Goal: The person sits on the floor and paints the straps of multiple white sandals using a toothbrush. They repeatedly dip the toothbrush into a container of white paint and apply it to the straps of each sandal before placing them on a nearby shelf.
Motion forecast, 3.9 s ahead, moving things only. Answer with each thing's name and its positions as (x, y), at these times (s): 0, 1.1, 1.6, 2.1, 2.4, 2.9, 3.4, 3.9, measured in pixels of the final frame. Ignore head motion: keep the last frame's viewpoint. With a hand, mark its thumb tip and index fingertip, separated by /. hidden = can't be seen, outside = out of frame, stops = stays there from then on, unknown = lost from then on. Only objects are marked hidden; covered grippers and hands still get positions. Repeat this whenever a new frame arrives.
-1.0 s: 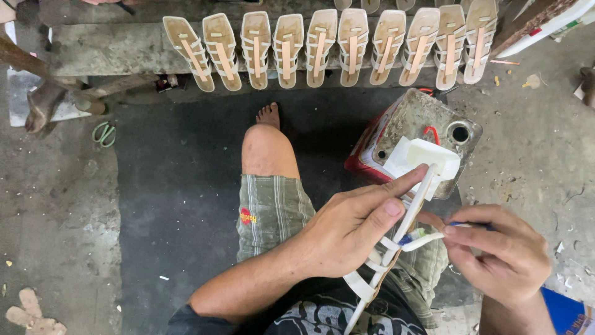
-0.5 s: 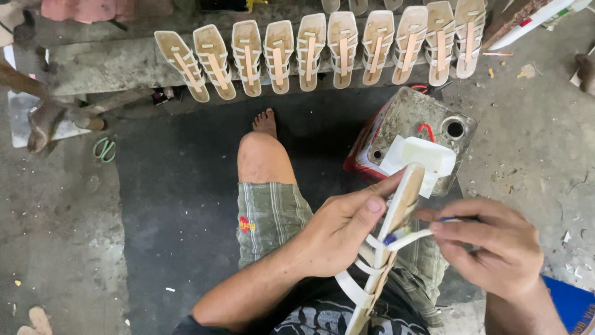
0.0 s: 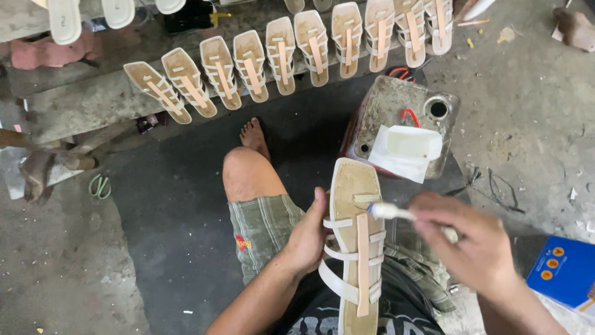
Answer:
white strappy sandal with tan sole: (358, 249) (386, 254) (392, 254) (393, 256) (394, 256) (389, 252) (390, 254) (353, 254)
white and blue toothbrush: (410, 215) (411, 218) (420, 224) (419, 223) (423, 230) (426, 248) (420, 235) (389, 244)
left hand: (317, 192)/(352, 195) (365, 221)/(367, 184) (368, 219)/(372, 186) (370, 223)/(375, 186) (368, 228)/(373, 188) (365, 231)/(364, 182) (365, 241)/(366, 188) (317, 236)/(335, 193)
right hand: (421, 219)/(422, 205) (418, 224)/(417, 213) (429, 226)/(431, 218) (426, 225)/(430, 217) (430, 232)/(434, 223) (435, 246)/(440, 236) (429, 235)/(432, 226) (399, 247)/(398, 237)

